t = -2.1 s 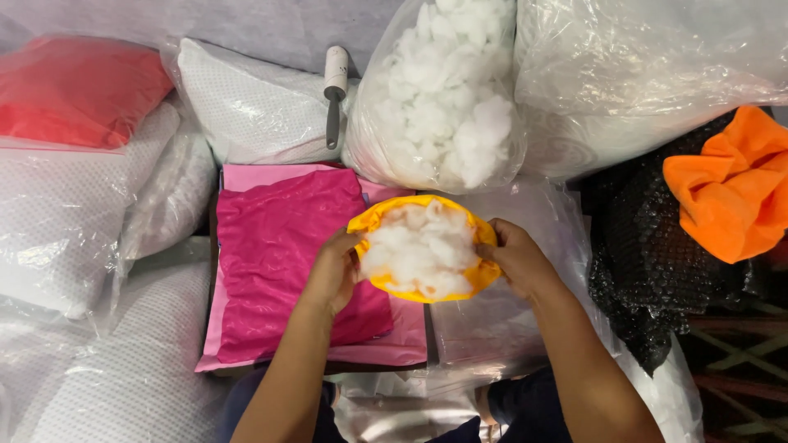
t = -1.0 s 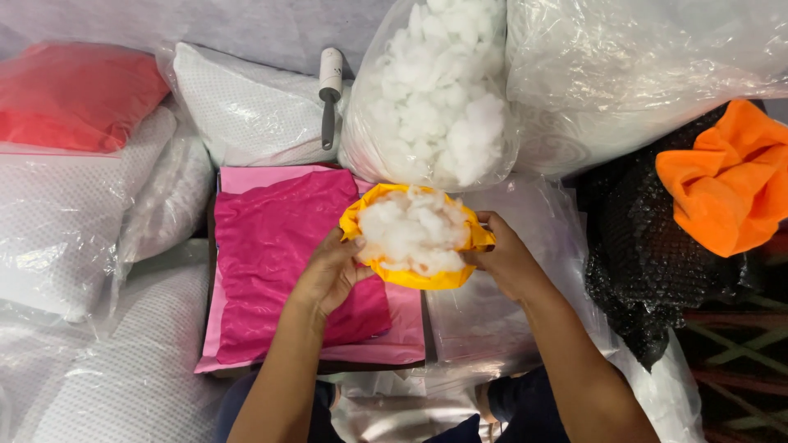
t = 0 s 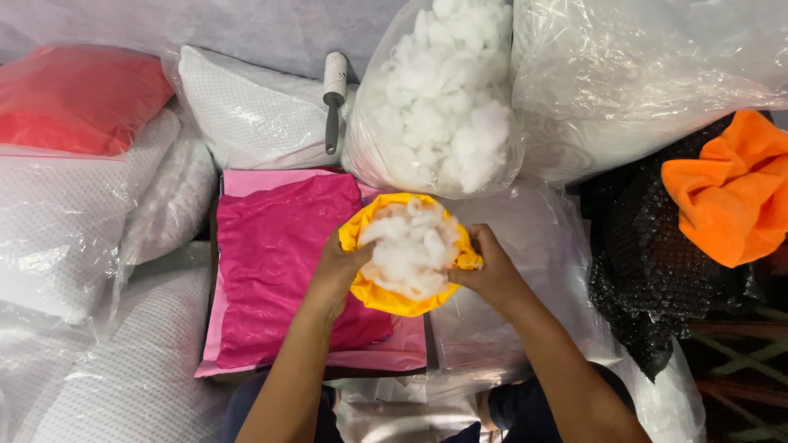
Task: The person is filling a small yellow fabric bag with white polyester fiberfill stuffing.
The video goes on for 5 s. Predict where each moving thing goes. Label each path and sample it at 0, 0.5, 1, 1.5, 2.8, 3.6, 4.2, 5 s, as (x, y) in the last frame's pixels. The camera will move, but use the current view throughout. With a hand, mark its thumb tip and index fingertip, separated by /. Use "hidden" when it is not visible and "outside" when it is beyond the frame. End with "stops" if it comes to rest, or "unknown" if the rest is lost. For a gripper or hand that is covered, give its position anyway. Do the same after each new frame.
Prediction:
small yellow fabric bag: (405, 253) (404, 256) (406, 244) (413, 235) (426, 241) (423, 240) stops
left hand: (382, 238)/(370, 221) (352, 210)/(376, 214) (345, 231)/(349, 215) (355, 243)/(346, 208) (379, 237)/(374, 230) (372, 236)/(375, 230) (382, 236)/(371, 215) (389, 247)/(369, 212)
right hand: (447, 274)/(461, 235) (453, 231)/(450, 238) (474, 235)/(479, 223) (474, 246)/(478, 214) (483, 241)/(478, 231) (398, 256)/(392, 239) (429, 252)/(423, 248) (471, 227)/(478, 212)

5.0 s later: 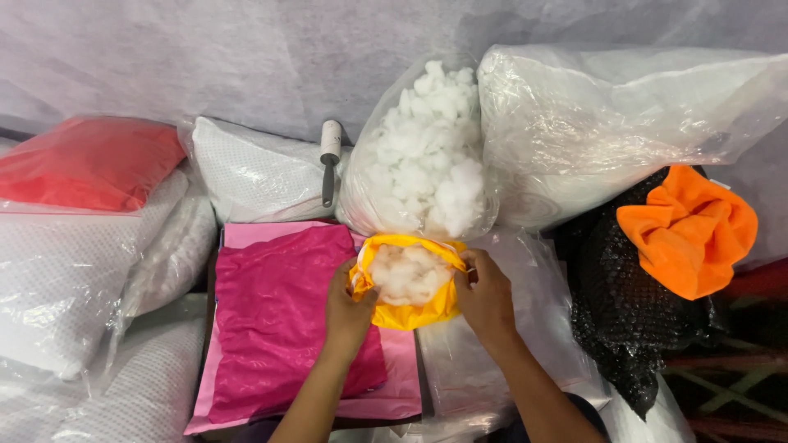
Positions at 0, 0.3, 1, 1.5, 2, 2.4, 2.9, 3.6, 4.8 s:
tuft of white fiberfill: hidden hidden hidden (404, 228) (350, 242) (367, 266) (380, 270) (323, 251) (382, 261)
left hand: (382, 291)/(362, 260) (379, 288)/(351, 259) (330, 265)/(329, 246) (405, 280)/(336, 209) (342, 260)/(330, 254) (357, 275)/(340, 273) (366, 274)/(351, 271) (334, 259)/(314, 255) (347, 270)/(347, 252)
right hand: (456, 270)/(462, 256) (452, 266)/(459, 263) (421, 119)/(419, 119) (414, 233)/(416, 221) (444, 252)/(446, 252) (413, 270)/(409, 268) (422, 268)/(419, 260) (460, 251)/(456, 234) (453, 260)/(456, 249)

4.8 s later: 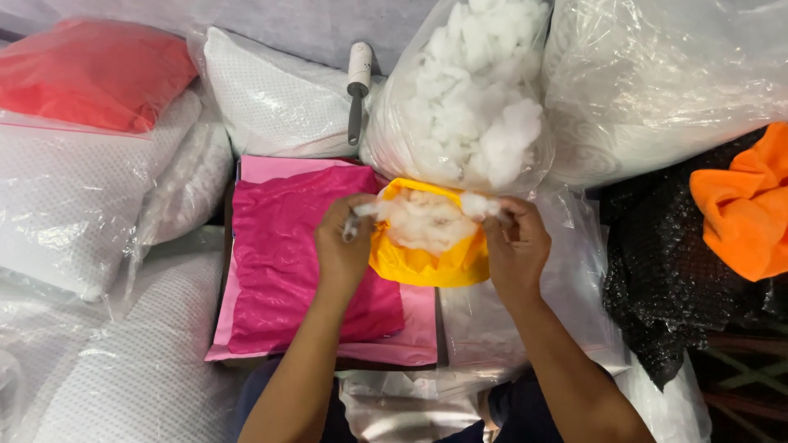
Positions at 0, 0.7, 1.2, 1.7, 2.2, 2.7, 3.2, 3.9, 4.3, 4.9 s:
small yellow fabric bag: (430, 235) (433, 233) (433, 234) (435, 234) (435, 234) (435, 234) (436, 235) (447, 235) stops
tuft of white fiberfill: (412, 213) (361, 223) (360, 220) (438, 240) (456, 228) (439, 221) hidden hidden hidden hidden
left hand: (373, 219)/(375, 200) (381, 222)/(370, 214) (382, 218)/(374, 217) (424, 243)/(445, 199) (439, 238)/(439, 192) (425, 242)/(427, 191) (420, 237)/(427, 226) (458, 289)/(454, 240) (451, 262)/(446, 258) (426, 244)/(428, 230)
right hand: (492, 219)/(497, 207) (430, 252)/(411, 235) (457, 246)/(443, 241) (442, 248)/(441, 234) (464, 233)/(468, 227) (458, 233)/(455, 221) (483, 244)/(489, 237) (510, 238)/(508, 235) (508, 238)/(507, 234) (517, 234)/(518, 224)

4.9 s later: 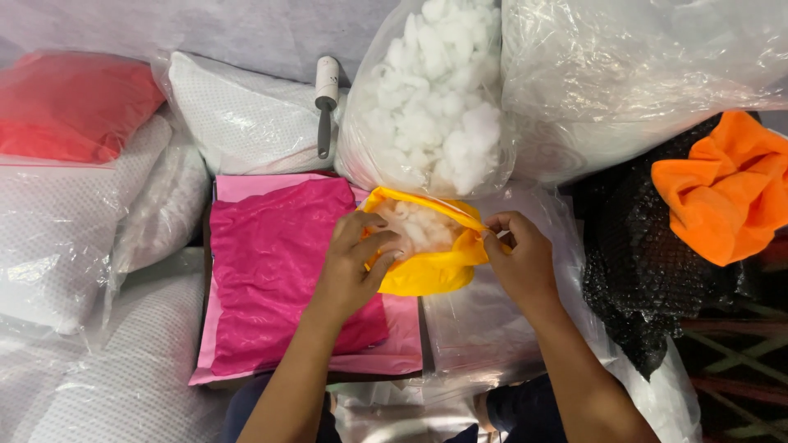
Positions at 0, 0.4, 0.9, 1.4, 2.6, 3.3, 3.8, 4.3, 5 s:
tuft of white fiberfill: hidden hidden hidden hidden hidden hidden (472, 66) (387, 246) (409, 250)
left hand: (397, 251)/(398, 237) (363, 224)/(361, 215) (367, 227)/(364, 232) (340, 213)/(352, 212) (328, 220)/(328, 208) (329, 223)/(328, 205) (329, 223)/(305, 188) (392, 254)/(383, 238) (411, 249)/(407, 250)
right hand: (488, 234)/(489, 224) (493, 231)/(493, 222) (486, 228)/(484, 224) (505, 222)/(504, 216) (449, 161)/(505, 109) (432, 132)/(423, 116) (492, 85)/(503, 75) (417, 241)/(411, 235) (450, 241)/(449, 236)

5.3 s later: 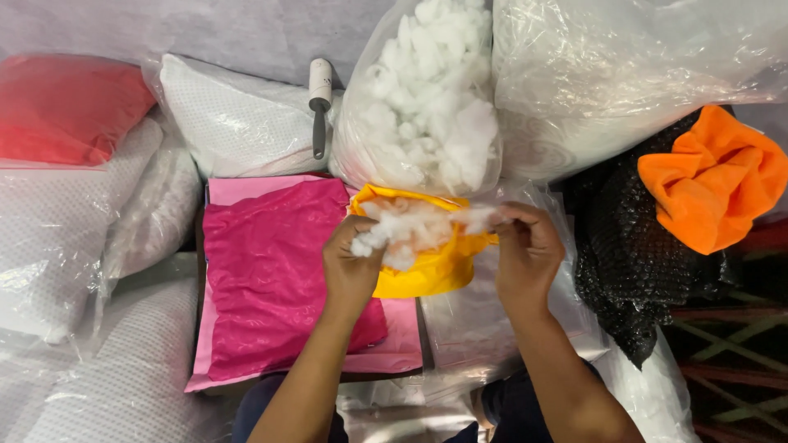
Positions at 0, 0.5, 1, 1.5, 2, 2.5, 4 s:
tuft of white fiberfill: (400, 230) (371, 221) (368, 223) (384, 231) (404, 231) (368, 219) (389, 242)
left hand: (386, 233)/(383, 235) (374, 227)/(370, 227) (373, 226)/(367, 224) (386, 232)/(382, 225) (382, 235)/(389, 226) (356, 218)/(349, 213) (389, 241)/(399, 222)
right hand: (496, 215)/(502, 214) (455, 232)/(458, 227) (446, 272)/(450, 236) (437, 253)/(439, 218) (453, 225)/(451, 218) (433, 229)/(426, 221) (410, 245)/(405, 222)

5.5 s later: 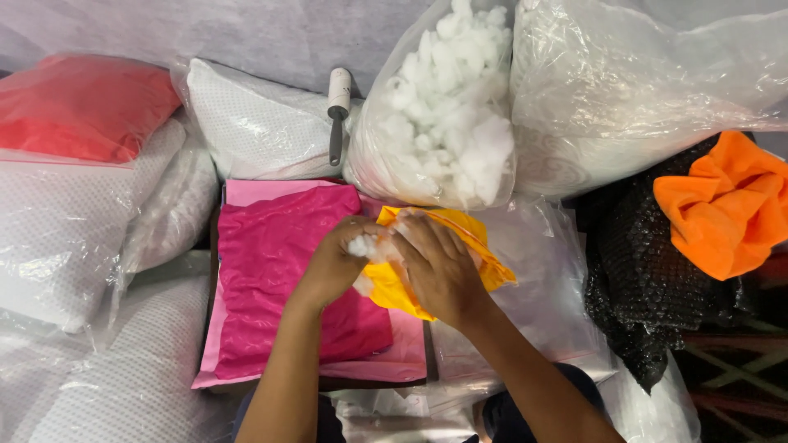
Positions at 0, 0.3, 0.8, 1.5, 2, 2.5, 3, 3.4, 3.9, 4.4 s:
small yellow fabric bag: (427, 260) (429, 260) (431, 258) (424, 254) (422, 251) (422, 251) (422, 251) (422, 251) (421, 253) (411, 252)
tuft of white fiberfill: (368, 247) (361, 241) (364, 242) (377, 243) (352, 237) (389, 248) (407, 254) (402, 239) (358, 232) (324, 229)
left hand: (371, 255)/(390, 230) (373, 256)/(386, 226) (376, 256)/(390, 221) (369, 243)/(375, 231) (344, 216)/(351, 213) (365, 238)/(376, 224) (422, 263)/(399, 217) (365, 228)/(373, 226) (363, 235)/(360, 233) (342, 221)/(347, 224)
right hand: (401, 253)/(386, 230) (402, 265)/(389, 245) (405, 261)/(399, 236) (419, 261)/(414, 243) (385, 298)/(394, 264) (428, 259)/(421, 256) (440, 253)/(437, 245) (488, 230)/(485, 226) (412, 252)/(410, 240) (411, 254)/(406, 232)

